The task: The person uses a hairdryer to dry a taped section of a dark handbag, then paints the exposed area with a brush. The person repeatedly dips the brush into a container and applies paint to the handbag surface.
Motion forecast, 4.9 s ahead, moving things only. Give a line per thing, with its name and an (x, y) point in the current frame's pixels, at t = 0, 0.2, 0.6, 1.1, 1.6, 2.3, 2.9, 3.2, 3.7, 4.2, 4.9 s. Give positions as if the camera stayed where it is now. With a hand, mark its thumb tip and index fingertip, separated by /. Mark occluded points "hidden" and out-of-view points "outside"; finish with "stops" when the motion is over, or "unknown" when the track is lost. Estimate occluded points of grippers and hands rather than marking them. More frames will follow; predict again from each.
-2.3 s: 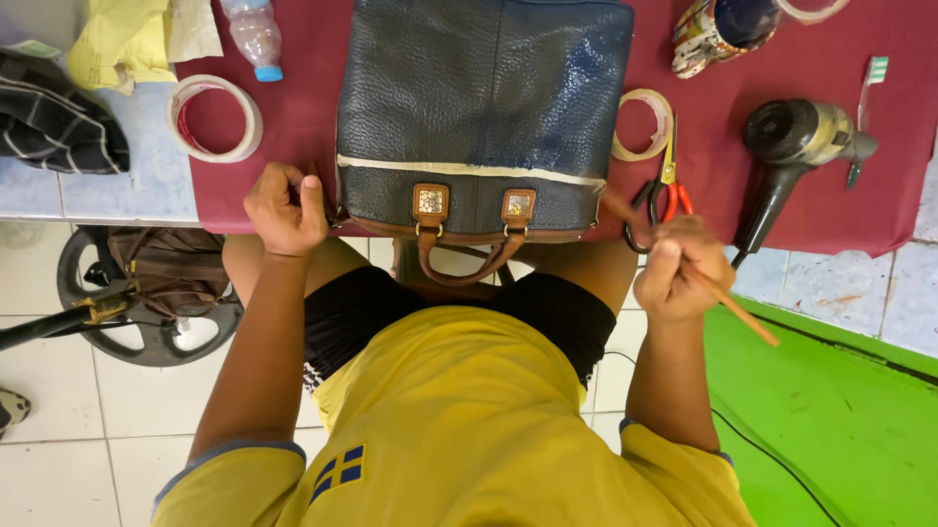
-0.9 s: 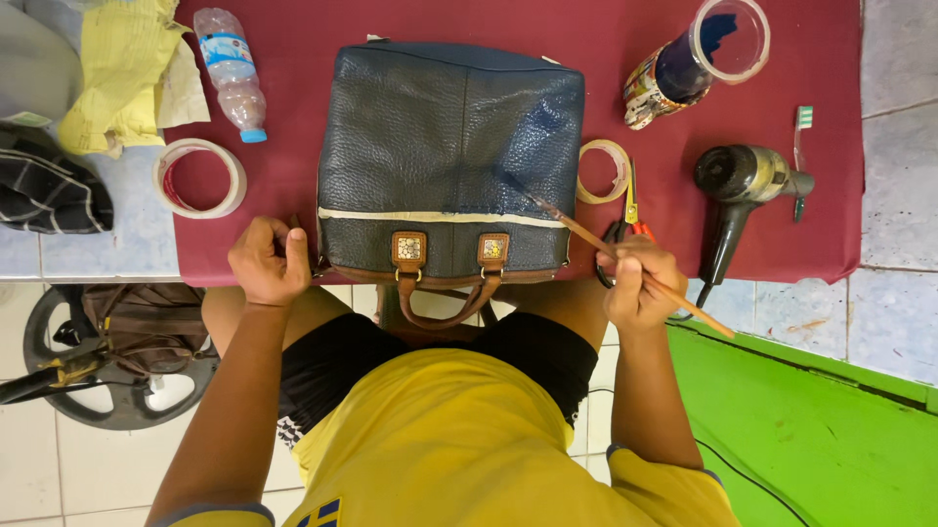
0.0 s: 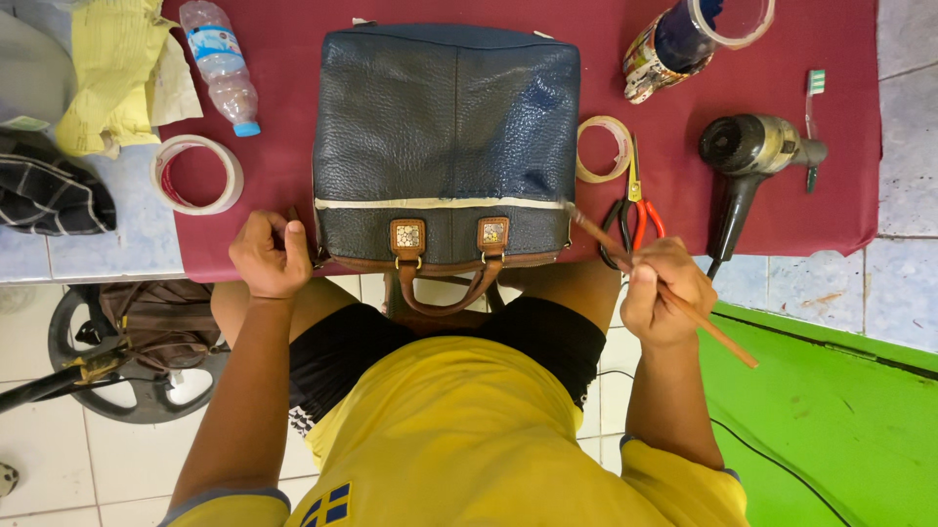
long wooden paintbrush: (657, 284) (656, 276) (652, 279) (666, 241) (651, 218) (614, 254) (590, 257) (596, 274) (633, 291) (627, 292) (665, 306)
right hand: (641, 272)/(633, 276) (647, 269)/(636, 274) (638, 276)/(629, 280) (657, 238)/(647, 242) (651, 226)/(639, 228) (610, 259)/(600, 261) (598, 264)/(586, 264) (596, 283)/(587, 284) (621, 295)/(617, 296) (621, 297)/(614, 298) (660, 304)/(651, 307)

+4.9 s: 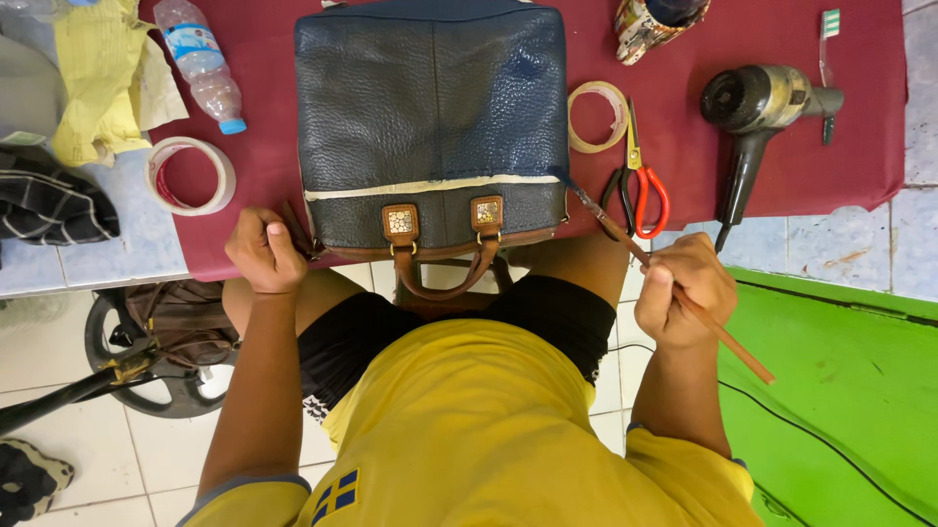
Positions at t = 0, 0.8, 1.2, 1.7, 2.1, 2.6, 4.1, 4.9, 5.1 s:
long wooden paintbrush: (663, 275) (617, 272) (630, 264) (647, 209) (603, 186) outside outside (692, 183) (611, 195)
left hand: (271, 231)/(281, 234) (274, 229)/(282, 233) (274, 227)/(280, 233) (271, 222)/(280, 230) (276, 223)/(282, 231) (274, 218)/(279, 226) (276, 214)/(280, 222) (281, 221)/(286, 226) (272, 188)/(277, 194)
right hand: (656, 273)/(649, 277) (609, 283)/(603, 277) (618, 271)/(612, 276) (654, 221)/(644, 221) (606, 191)/(590, 203) outside outside/(751, 16) (698, 188)/(696, 175) (609, 199)/(623, 205)

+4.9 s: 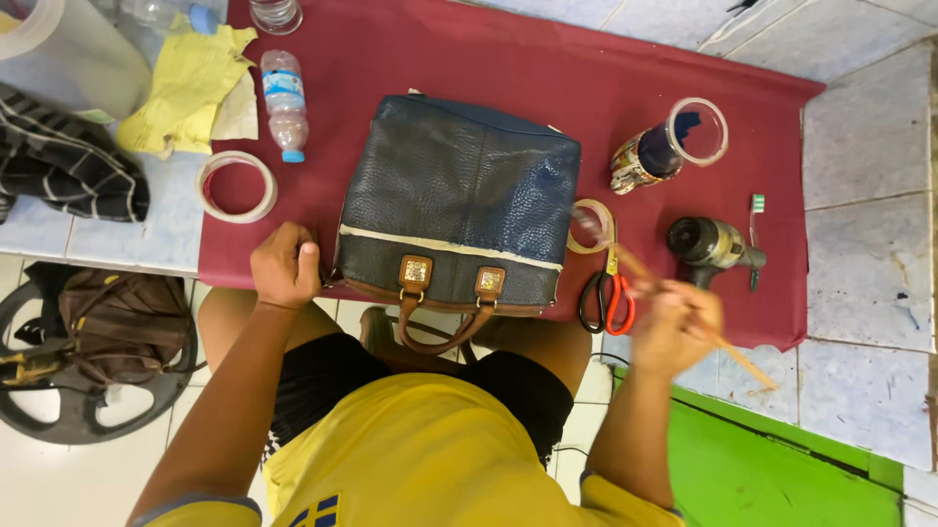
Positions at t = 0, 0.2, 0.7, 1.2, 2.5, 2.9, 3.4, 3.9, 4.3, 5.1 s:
long wooden paintbrush: (667, 297) (602, 293) (585, 287) (605, 280) (592, 274) (589, 235) (606, 214) (598, 192) (607, 207) (589, 281)
left hand: (313, 248)/(311, 254) (313, 218)/(314, 224) (331, 188)/(323, 185) (335, 191)/(326, 188) stops
right hand: (672, 301)/(669, 292) (599, 296)/(610, 303) (575, 285)/(583, 290) (593, 275)/(598, 282) (580, 273)/(589, 277) (584, 241)/(592, 241) (592, 214)/(595, 216) (580, 185)/(585, 190) (585, 199)/(589, 204) (583, 271)/(575, 277)

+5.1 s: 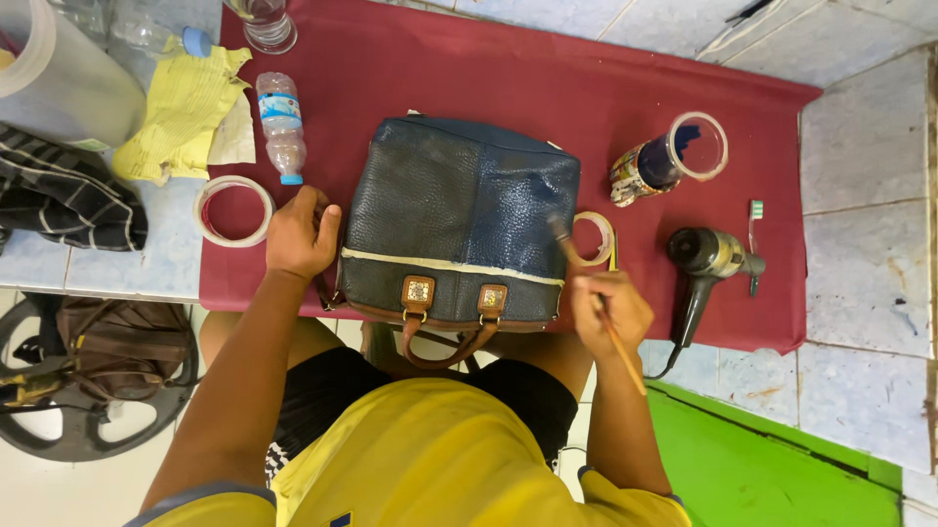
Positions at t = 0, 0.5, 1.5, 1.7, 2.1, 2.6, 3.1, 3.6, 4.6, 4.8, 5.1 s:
long wooden paintbrush: (594, 297) (575, 286) (569, 282) (565, 278) (547, 278) (568, 265) (591, 280) (584, 287) (558, 300) (551, 296) (536, 302)
right hand: (588, 286)/(580, 294) (573, 293)/(574, 300) (566, 282)/(565, 292) (561, 278)/(556, 287) (539, 268)/(541, 278) (561, 260)/(562, 263) (587, 278)/(585, 285) (573, 279)/(576, 286) (552, 297)/(551, 303) (547, 297)/(546, 303) (528, 296)/(528, 304)

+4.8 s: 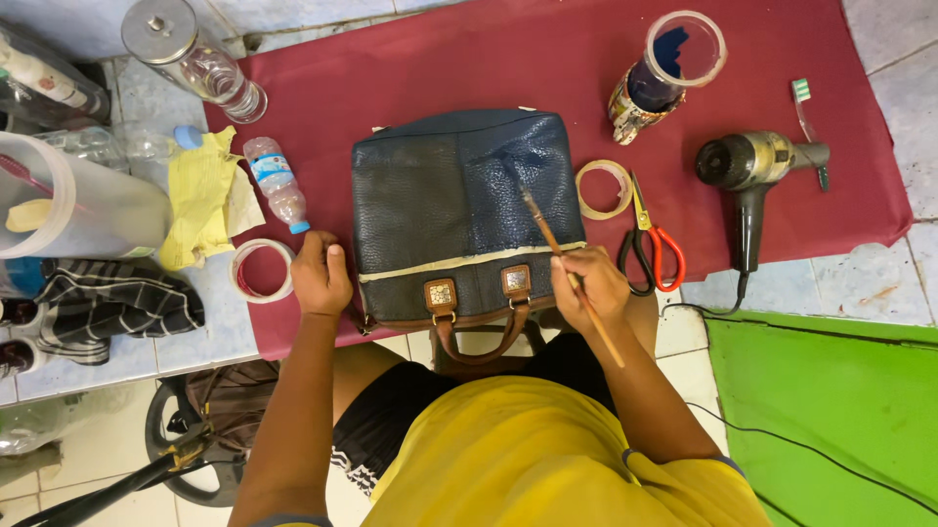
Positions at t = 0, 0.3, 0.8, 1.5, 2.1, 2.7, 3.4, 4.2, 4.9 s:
long wooden paintbrush: (563, 263) (550, 274) (553, 267) (564, 229) (565, 286) (557, 319) (561, 329) (551, 232) (566, 198)
left hand: (334, 250)/(336, 247) (334, 251)/(337, 248) (336, 252)/(337, 248) (339, 249)/(338, 247) (340, 253)/(338, 252) (340, 256)/(339, 253) (346, 255)/(340, 252) (355, 255)/(339, 244) (354, 248)/(339, 239)
right hand: (559, 266)/(559, 272) (540, 270)/(543, 278) (547, 266)/(547, 274) (545, 229)/(548, 232) (548, 283)/(552, 290) (544, 316)/(546, 322) (545, 327)/(551, 332) (527, 221)/(532, 217) (539, 201)/(532, 212)

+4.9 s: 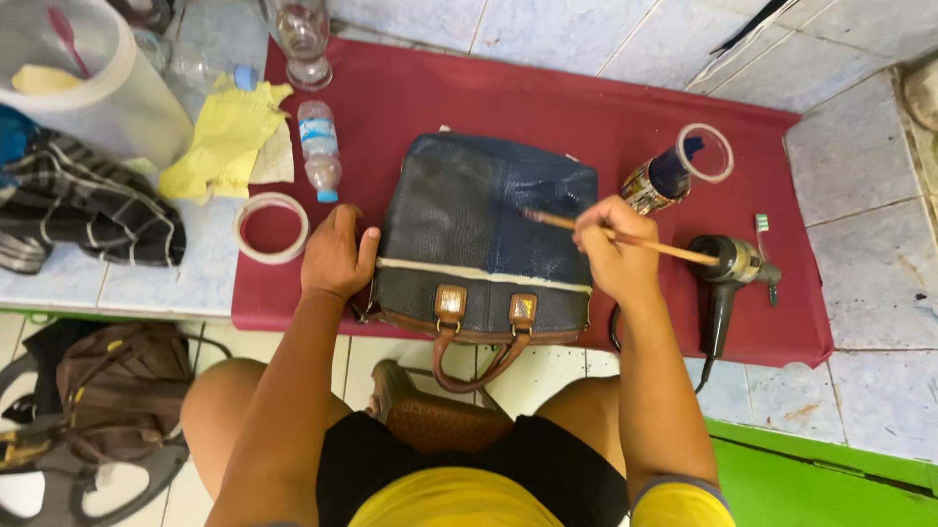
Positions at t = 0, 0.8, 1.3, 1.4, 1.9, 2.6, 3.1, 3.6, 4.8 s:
long wooden paintbrush: (610, 234) (593, 284) (601, 307) (595, 316) (607, 330) (593, 251) (607, 250) (597, 297) (586, 333)
right hand: (583, 232)/(575, 239) (576, 279)/(575, 279) (584, 295)/(583, 301) (572, 304)/(574, 313) (585, 318)/(584, 328) (572, 241)/(573, 246) (583, 233)/(579, 239) (568, 284)/(564, 291) (566, 324)/(567, 330)

